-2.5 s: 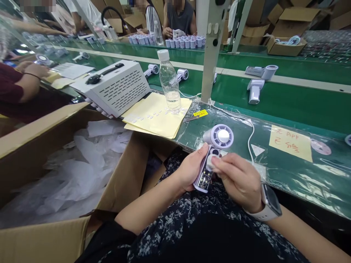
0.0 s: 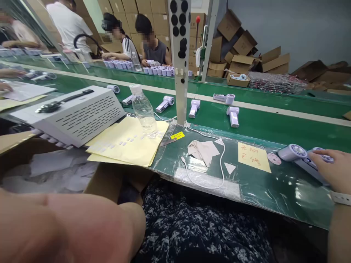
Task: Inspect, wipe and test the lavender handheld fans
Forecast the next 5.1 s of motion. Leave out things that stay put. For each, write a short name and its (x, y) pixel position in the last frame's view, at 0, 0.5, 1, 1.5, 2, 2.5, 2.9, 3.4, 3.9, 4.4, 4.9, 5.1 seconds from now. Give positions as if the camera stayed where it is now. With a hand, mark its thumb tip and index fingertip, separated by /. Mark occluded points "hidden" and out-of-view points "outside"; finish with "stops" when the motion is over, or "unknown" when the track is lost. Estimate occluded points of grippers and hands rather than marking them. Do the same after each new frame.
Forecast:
white charging cable: (222, 167) (222, 167) (222, 167) (222, 163) (222, 159) (224, 163) (221, 167) (221, 168) (221, 169) (231, 155) (231, 157) (231, 158)
lavender handheld fan: (195, 108) (195, 108) (192, 102) (174, 142) (131, 168) (152, 162) (151, 167) (147, 167) (155, 171) (148, 177) (161, 181) (159, 179)
lavender handheld fan: (233, 115) (233, 115) (207, 107) (198, 133) (152, 154) (170, 150) (164, 154) (165, 153) (165, 156) (158, 164) (170, 154) (167, 167)
right hand: (306, 149)/(309, 159) (234, 132)/(234, 130) (194, 115)/(198, 112) (199, 161)/(200, 150) (182, 168)/(183, 172) (184, 190)/(184, 199) (186, 186)/(184, 200) (184, 189)/(185, 202) (188, 181)/(190, 198) (192, 158)/(188, 151) (187, 163)/(185, 170) (189, 177)/(185, 185)

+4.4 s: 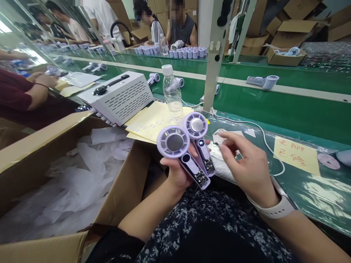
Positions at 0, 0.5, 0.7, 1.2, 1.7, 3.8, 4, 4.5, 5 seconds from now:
white charging cable: (269, 146) (269, 149) (269, 149) (272, 149) (270, 149) (274, 152) stops
lavender handheld fan: (183, 154) (195, 160) (194, 158) (196, 154) (191, 149) (201, 161) (195, 147) (208, 152) (204, 152)
lavender handheld fan: (200, 141) (206, 134) (210, 144) (216, 147) (205, 142) (227, 144) (245, 151) (247, 155) (251, 156)
left hand: (162, 159)/(197, 158) (186, 179)/(203, 164) (173, 159)/(205, 162) (177, 148)/(206, 158) (174, 146)/(197, 153) (192, 166)/(193, 149) (202, 157)/(203, 142) (217, 170)/(213, 151) (213, 163)/(211, 148)
right hand: (222, 143)/(218, 136) (217, 148)/(213, 154) (220, 161)/(216, 168) (234, 150)/(232, 148) (216, 179)/(208, 172) (215, 177)/(211, 156) (232, 168)/(230, 153) (238, 166)/(233, 156) (241, 168)/(235, 157)

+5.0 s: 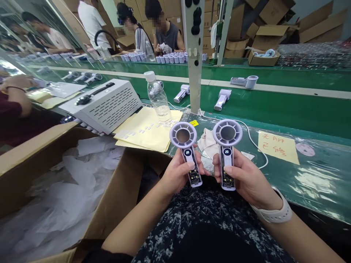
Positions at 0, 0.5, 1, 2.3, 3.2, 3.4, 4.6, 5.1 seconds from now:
lavender handheld fan: (187, 152) (189, 153) (189, 152) (198, 158) (206, 159) (207, 158) hidden (184, 165)
lavender handheld fan: (227, 151) (225, 154) (224, 155) (230, 162) (231, 161) (231, 161) hidden (271, 160)
left hand: (197, 162)/(196, 148) (198, 160)/(196, 151) (197, 160)/(196, 151) (194, 156)/(202, 157) (203, 168)/(201, 153) (203, 169)/(201, 152) unknown
right hand: (222, 163)/(218, 154) (222, 162)/(216, 158) (220, 163)/(215, 158) (233, 151)/(221, 163) (229, 153)/(224, 142) (231, 153)/(226, 139) unknown

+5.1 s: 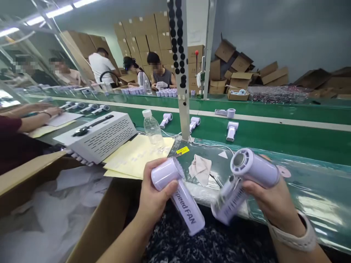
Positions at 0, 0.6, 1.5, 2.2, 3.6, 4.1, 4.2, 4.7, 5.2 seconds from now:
white charging cable: (226, 148) (226, 148) (226, 148) (226, 148) (235, 170) (225, 175) (223, 176) (218, 175) (221, 174)
lavender handheld fan: (177, 192) (147, 186) outside hidden hidden hidden hidden hidden hidden
lavender handheld fan: (244, 183) (259, 175) outside hidden hidden hidden hidden hidden hidden
lavender handheld fan: (194, 123) (194, 123) (194, 123) (199, 121) (167, 172) (180, 171) (181, 173) (175, 174) (172, 180)
lavender handheld fan: (232, 130) (232, 130) (232, 130) (209, 121) (178, 155) (192, 157) (190, 158) (188, 159) (187, 163)
left hand: (174, 174)/(162, 160) (135, 172)/(140, 155) (190, 174)/(189, 169) (181, 173)/(184, 173) (154, 173)/(177, 165) (162, 167)/(188, 170) (163, 171)/(189, 171) (152, 170)/(183, 171) (149, 184)/(182, 179)
right hand: (242, 177)/(248, 154) (260, 185)/(252, 151) (308, 161)/(318, 146) (197, 128)/(202, 126) (211, 188)/(212, 192) (200, 199)/(199, 212) (202, 197)/(199, 211) (199, 204)/(196, 216) (204, 190)/(201, 204)

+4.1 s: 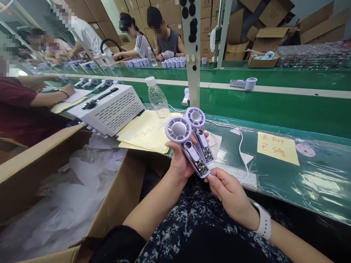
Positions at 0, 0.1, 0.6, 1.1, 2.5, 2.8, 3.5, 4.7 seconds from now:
white charging cable: (241, 150) (238, 151) (232, 149) (235, 149) hidden (245, 151) stops
lavender handheld fan: (186, 145) (187, 146) (177, 146) (171, 151) (183, 174) (190, 136) (192, 144) (198, 148)
lavender handheld fan: (200, 132) (198, 133) (193, 133) (190, 136) hidden (251, 135) (228, 150) (226, 151)
left hand: (167, 140)/(195, 145) (168, 145)/(196, 146) (156, 143)/(190, 146) (153, 156)/(189, 153) (222, 202)/(220, 170) (195, 143)/(202, 141) (208, 163)/(204, 145) (207, 160)/(205, 152)
right hand: (207, 174)/(206, 184) (209, 172)/(205, 184) (206, 177)/(202, 188) (211, 166)/(208, 178) unknown

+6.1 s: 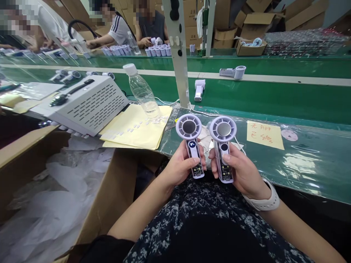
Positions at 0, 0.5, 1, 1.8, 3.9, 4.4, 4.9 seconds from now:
lavender handheld fan: (192, 144) (194, 143) (199, 153) (204, 150) (158, 135) (157, 132) (148, 157)
lavender handheld fan: (224, 147) (227, 148) (225, 152) (237, 148) (277, 143) (246, 130) (267, 165)
left hand: (204, 159)/(200, 143) (203, 154)/(195, 142) (184, 144)/(196, 144) (205, 161)/(200, 142) (157, 119)/(141, 104) (141, 125)/(135, 117) (142, 143)/(124, 112)
right hand: (221, 153)/(216, 151) (230, 146)/(216, 148) (230, 148)/(221, 149) (245, 143)/(234, 141) (279, 130)/(287, 111) (245, 137)/(258, 116) (269, 169)/(270, 124)

